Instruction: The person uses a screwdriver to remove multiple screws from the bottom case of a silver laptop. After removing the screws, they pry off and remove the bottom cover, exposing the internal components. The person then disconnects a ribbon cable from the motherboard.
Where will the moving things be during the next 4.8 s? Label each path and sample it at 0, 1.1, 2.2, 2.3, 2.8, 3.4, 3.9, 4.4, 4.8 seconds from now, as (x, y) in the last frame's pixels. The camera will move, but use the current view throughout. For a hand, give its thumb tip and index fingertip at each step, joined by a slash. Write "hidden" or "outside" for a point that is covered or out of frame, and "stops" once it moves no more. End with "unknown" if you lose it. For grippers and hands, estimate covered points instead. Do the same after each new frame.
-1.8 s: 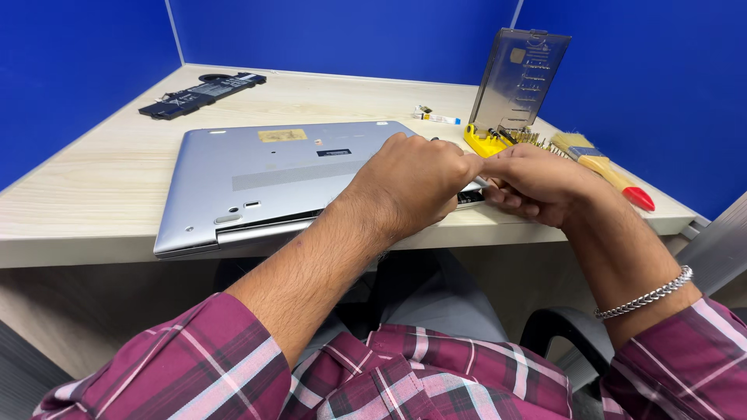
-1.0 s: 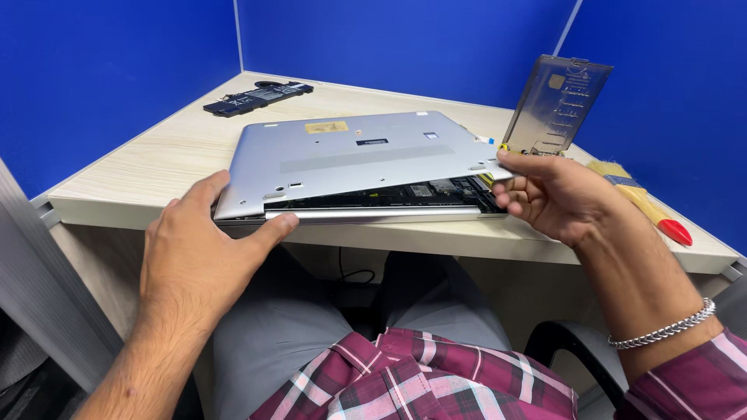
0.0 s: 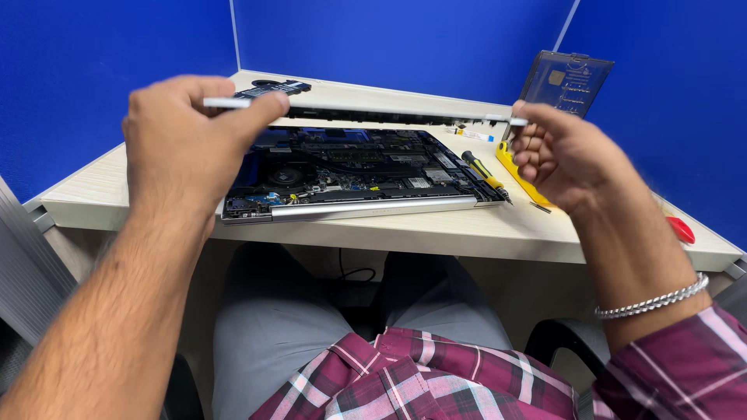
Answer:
silver laptop bottom cover: (364, 111) (386, 63) (394, 106) stops
silver laptop body: (356, 169) (356, 169) (356, 169) (342, 165) (321, 168) (313, 175) (351, 185) (328, 173) (327, 171)
left hand: (279, 104)/(241, 97) (239, 107)/(221, 99) (268, 212)/(278, 259) (272, 211)/(293, 251) (213, 199)/(226, 221) (283, 229)/(264, 220) (269, 190)/(263, 204) (252, 136)/(235, 134) (261, 110)/(240, 114)
right hand: (516, 107)/(523, 131) (489, 50)/(472, 54) (448, 84)/(466, 84) (432, 90)/(443, 94) (462, 160)/(467, 143) (439, 152)/(419, 139) (484, 185)/(467, 173) (461, 209)/(455, 198) (413, 204)/(402, 188)

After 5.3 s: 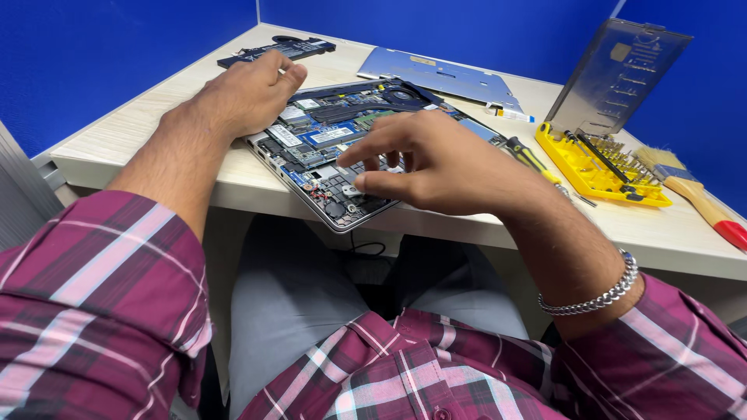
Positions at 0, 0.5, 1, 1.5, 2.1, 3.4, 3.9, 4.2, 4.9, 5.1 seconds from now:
silver laptop body: (350, 142) (330, 149) (327, 146) (330, 134) (316, 131) (316, 131) (316, 131) (316, 131) (316, 131) (306, 127)
small silver metal bracket: (351, 189) (389, 127) (375, 146) (331, 149) (354, 136) (379, 149) (346, 161) (304, 144) (269, 147) (267, 145)
left hand: (297, 71)/(284, 73) (216, 83)/(211, 126) (327, 218)/(337, 248) (215, 183)/(229, 216) (339, 142)/(332, 132) (379, 159)/(365, 171) (338, 166)/(327, 177) (280, 146)/(274, 159) (187, 145)/(182, 142) (191, 148)/(186, 143)
right hand: (362, 189)/(346, 167) (394, 125)/(394, 123) (393, 153)/(392, 145) (360, 166)/(363, 159) (382, 147)/(384, 143) (398, 142)/(402, 170) (373, 177)/(369, 157) (334, 154)/(333, 141) (296, 156)/(289, 139) (297, 155)/(291, 139)

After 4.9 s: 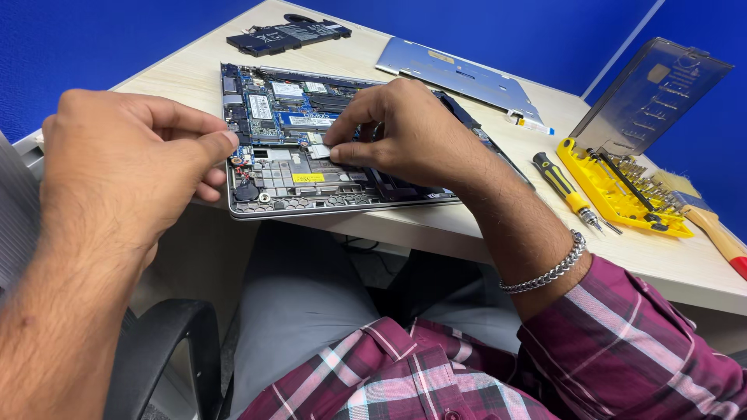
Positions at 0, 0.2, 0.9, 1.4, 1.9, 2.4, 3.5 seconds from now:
small silver metal bracket: (320, 152) (319, 151) (293, 158) (291, 154) (280, 152) (279, 153) (276, 158)
left hand: (224, 136)/(219, 131) (229, 140)/(223, 133) (260, 136)/(258, 134) (257, 133)/(256, 132) (261, 131)/(256, 130) (239, 135)/(249, 122) (242, 140)/(250, 131)
right hand: (336, 159)/(331, 141) (339, 159)/(333, 141) (308, 162)/(310, 156) (308, 161)/(306, 144) (296, 161)/(290, 146) (309, 164)/(301, 154) (290, 163)/(293, 151)

